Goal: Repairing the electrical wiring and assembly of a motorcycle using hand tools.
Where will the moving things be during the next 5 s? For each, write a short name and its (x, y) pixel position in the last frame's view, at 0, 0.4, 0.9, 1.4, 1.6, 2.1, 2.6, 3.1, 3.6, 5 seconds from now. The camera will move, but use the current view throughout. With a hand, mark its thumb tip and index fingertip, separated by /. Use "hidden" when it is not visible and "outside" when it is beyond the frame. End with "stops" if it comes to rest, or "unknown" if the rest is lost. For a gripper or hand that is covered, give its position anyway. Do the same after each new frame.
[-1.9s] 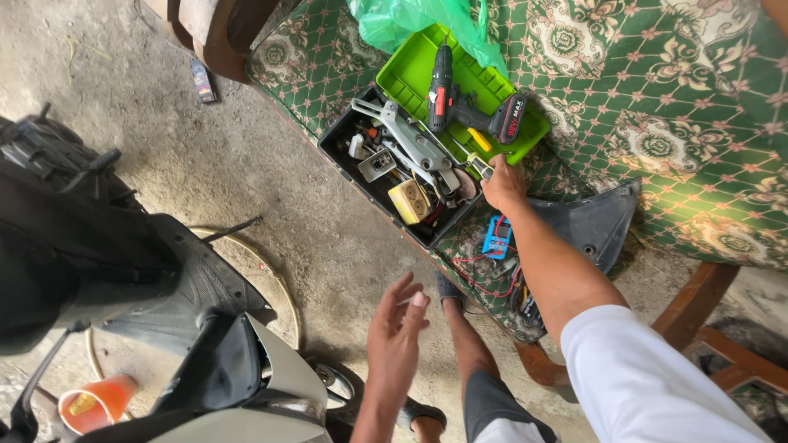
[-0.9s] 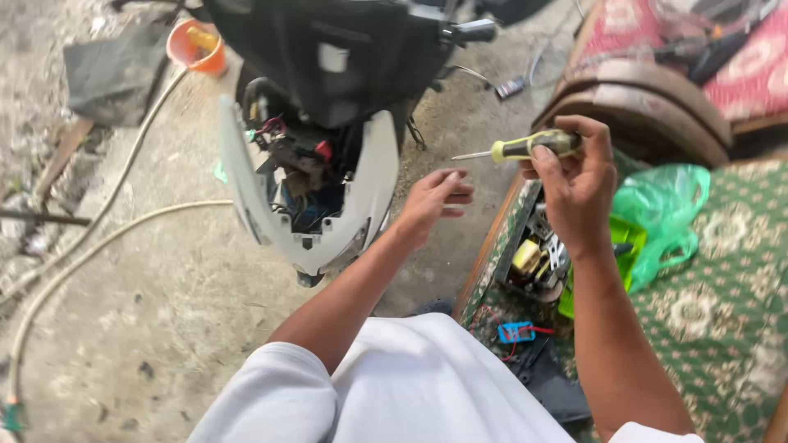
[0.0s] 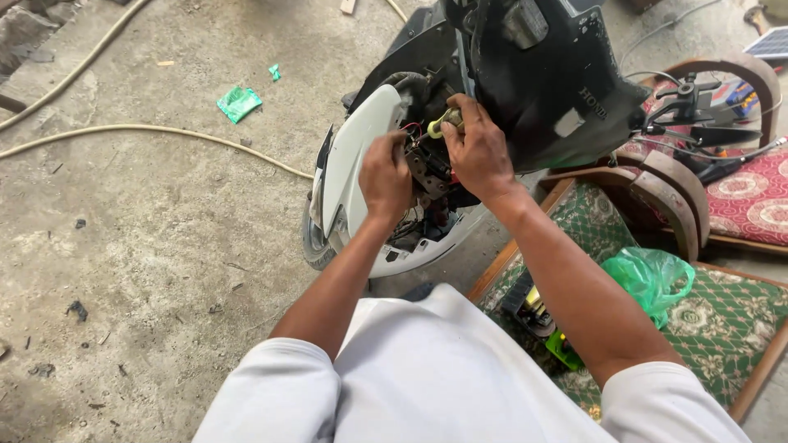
yellow and black screwdriver: (441, 124) (439, 132) (432, 135) (427, 148) (435, 157) (432, 155) (421, 149) (419, 150) (425, 147) (440, 137)
white scooter front fairing: (355, 203) (355, 203) (355, 203) (355, 203) (355, 203) (346, 236) (344, 234) (352, 233) (365, 239) (368, 239)
left hand: (399, 146)/(402, 137) (426, 141)/(434, 121) (438, 148)/(441, 119) (434, 162)/(432, 139) (409, 149)/(408, 111) (378, 127)/(376, 117) (374, 126)/(375, 118) (360, 114)/(365, 116) (379, 130)/(379, 114) (435, 153)/(436, 147)
right hand: (444, 123)/(452, 99) (441, 131)/(447, 108) (430, 129)/(446, 110) (441, 158)/(452, 145) (442, 158)/(458, 149) (441, 163)/(450, 153) (436, 149)/(432, 142) (433, 145)/(433, 141) (431, 138)/(430, 134) (450, 130)/(458, 121)

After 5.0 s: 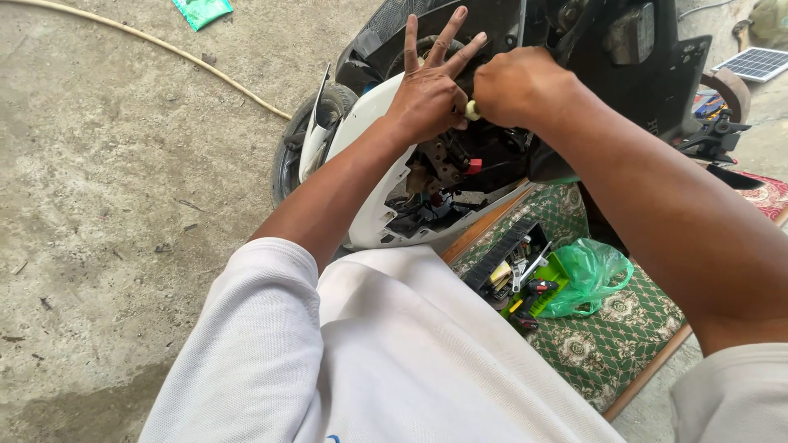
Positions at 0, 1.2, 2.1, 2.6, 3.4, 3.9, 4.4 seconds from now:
yellow and black screwdriver: (473, 111) (466, 107) (466, 123) (471, 131) (477, 120) (488, 112) (495, 112)
white scooter front fairing: (371, 215) (371, 215) (371, 187) (377, 196) (382, 204) (382, 204) (385, 198)
left hand: (456, 123)/(460, 117) (464, 127)/(463, 106) (399, 91)/(416, 85) (464, 72)/(456, 75) (482, 140)/(491, 102) (468, 142)/(480, 98) (458, 57)/(455, 78)
right hand: (488, 107)/(498, 98) (480, 120)/(490, 110) (478, 122)/(474, 109) (480, 133)/(485, 112) (490, 91)/(503, 71) (489, 96)/(510, 80) (486, 106)/(503, 91)

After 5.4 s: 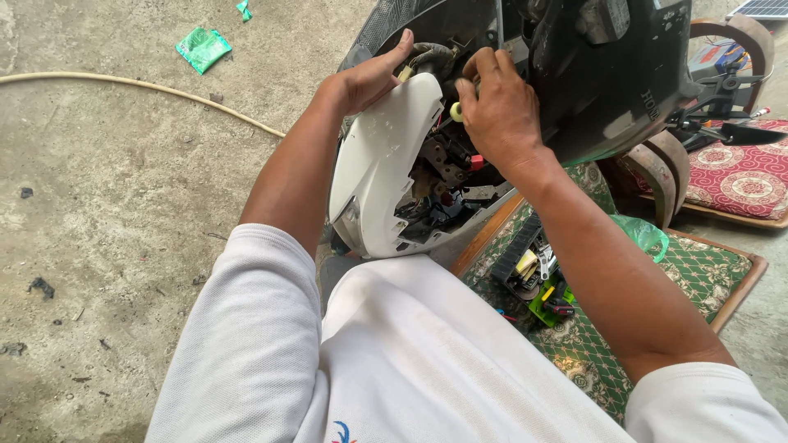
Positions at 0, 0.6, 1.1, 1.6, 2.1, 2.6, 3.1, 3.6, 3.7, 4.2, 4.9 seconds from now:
yellow and black screwdriver: (459, 110) (456, 109) (459, 106) (458, 101) (456, 98) (454, 100) (454, 98) (452, 96) (452, 96) (466, 88) (457, 90)
white scooter front fairing: (372, 191) (369, 189) (369, 186) (369, 186) (370, 184) (371, 181) (370, 180) (374, 176) (373, 174) (376, 176) (380, 178)
left hand: (407, 35)/(411, 90) (430, 39)/(423, 47) (423, 43)/(430, 80) (425, 55)/(429, 87) (382, 102)/(403, 97) (393, 108)/(399, 102) (398, 106)/(404, 101) (404, 106)/(403, 115) (405, 105)/(402, 116) (394, 104)/(397, 122) (396, 109)/(396, 128)
right hand: (459, 85)/(475, 72) (456, 90)/(468, 73) (457, 94)/(474, 69) (460, 86)/(474, 57) (461, 76)/(474, 50) (456, 74)/(472, 66) (461, 81)/(475, 57) (453, 83)/(470, 55) (455, 81)/(470, 55) (458, 88)/(471, 57) (462, 96)/(469, 50)

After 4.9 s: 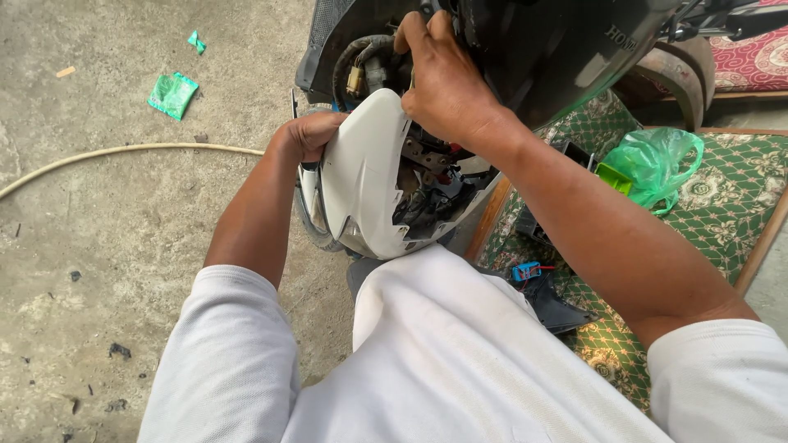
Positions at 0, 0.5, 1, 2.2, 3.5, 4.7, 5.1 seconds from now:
yellow and black screwdriver: (411, 89) (418, 97) (426, 106) hidden (412, 132) (361, 186) (362, 185)
white scooter front fairing: (367, 193) (370, 190) (369, 190) (374, 228) stops
left hand: (365, 117)/(374, 132) (360, 118)/(373, 132) (360, 118)/(374, 129) (361, 39)/(375, 62) (380, 101)/(409, 99) (342, 123)/(368, 131) (340, 121)/(367, 131)
right hand: (420, 92)/(409, 45) (423, 85)/(422, 59) (437, 99)/(433, 72) (439, 84)/(442, 92) (404, 146)/(416, 110) (404, 111)/(415, 110) (406, 118)/(421, 118)

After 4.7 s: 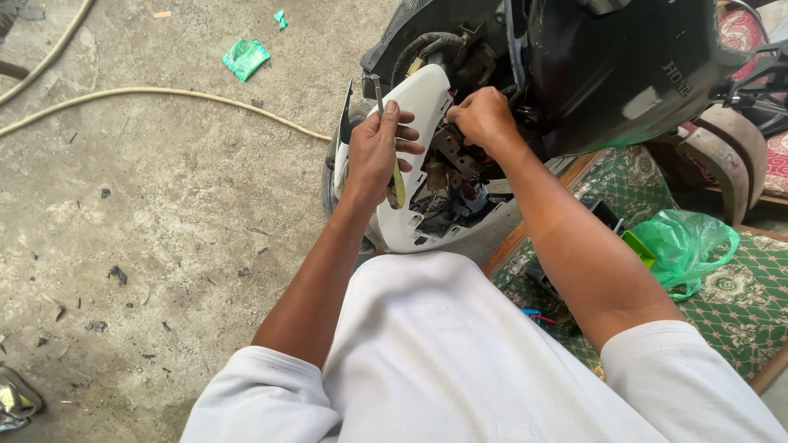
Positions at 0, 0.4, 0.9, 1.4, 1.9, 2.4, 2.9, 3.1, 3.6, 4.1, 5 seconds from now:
yellow and black screwdriver: (393, 166) (393, 166) (392, 164) (393, 165) (391, 165) (375, 148) (366, 116) (365, 113) (370, 117) (365, 112) (366, 107)
white scooter front fairing: (392, 215) (392, 215) (392, 215) (392, 215) (392, 215) (392, 215) (390, 197) (391, 196) (392, 196) (397, 188) (402, 182)
left hand: (391, 103)/(412, 119) (389, 102)/(411, 119) (387, 102)/(408, 118) (390, 101)/(412, 119) (387, 101)/(408, 119) (376, 82)/(391, 99) (399, 98)/(406, 99) (402, 105)/(411, 102) (412, 114)/(418, 111) (405, 106)/(414, 108) (407, 100)/(409, 104)
right hand: (448, 114)/(458, 117) (448, 121)/(461, 124) (452, 116)/(470, 122) (450, 122)/(464, 127) (453, 117)/(466, 122) (449, 126)/(458, 125) (452, 125)/(461, 131) (450, 130)/(458, 133) (455, 140)/(458, 136) (469, 117)/(466, 123) (455, 103)/(461, 113)

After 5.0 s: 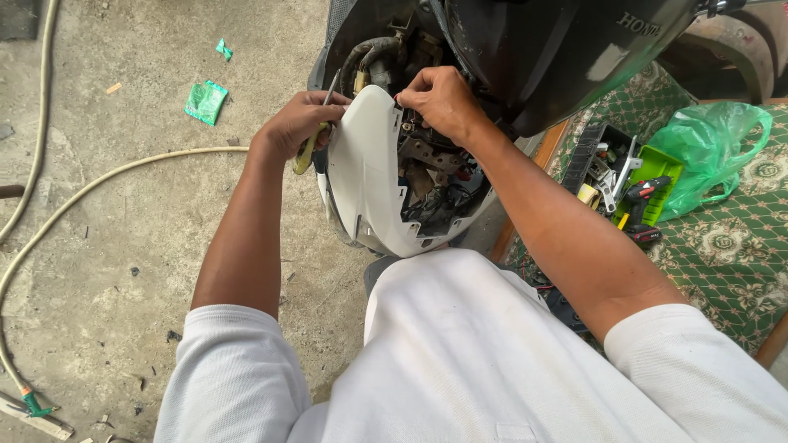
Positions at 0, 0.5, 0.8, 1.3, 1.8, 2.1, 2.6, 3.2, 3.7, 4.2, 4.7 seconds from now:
yellow and black screwdriver: (313, 133) (334, 84) (335, 114) (339, 105) (337, 110) (336, 111) (334, 111) (375, 80) (325, 63) (314, 64) (315, 62)
white scooter front fairing: (369, 197) (374, 194) (374, 194) (374, 194) (374, 194) (374, 194) (374, 194) (376, 193) (360, 192) (352, 205) (353, 205)
thin red wire: (398, 100) (398, 93) (389, 77) (393, 67) (386, 67) (389, 68) (382, 72) (390, 73) (394, 72) (381, 76) (379, 82)
left hand: (350, 111)/(355, 113) (360, 77)/(361, 81) (375, 78)/(389, 66) (383, 67)/(383, 72) (384, 70)/(384, 78) (383, 71)/(385, 79) (378, 72)/(380, 82) (414, 101)/(371, 101) (360, 85)/(333, 84) (347, 84)/(326, 86) (351, 84)/(330, 83)
right hand: (397, 96)/(407, 103) (400, 77)/(397, 88) (409, 68)/(398, 74) (421, 73)/(415, 68) (391, 60)/(393, 69) (396, 54)/(393, 77) (394, 72)/(393, 58) (401, 65)/(406, 70) (412, 60)/(417, 68) (398, 62)/(397, 74) (391, 67)/(389, 78)

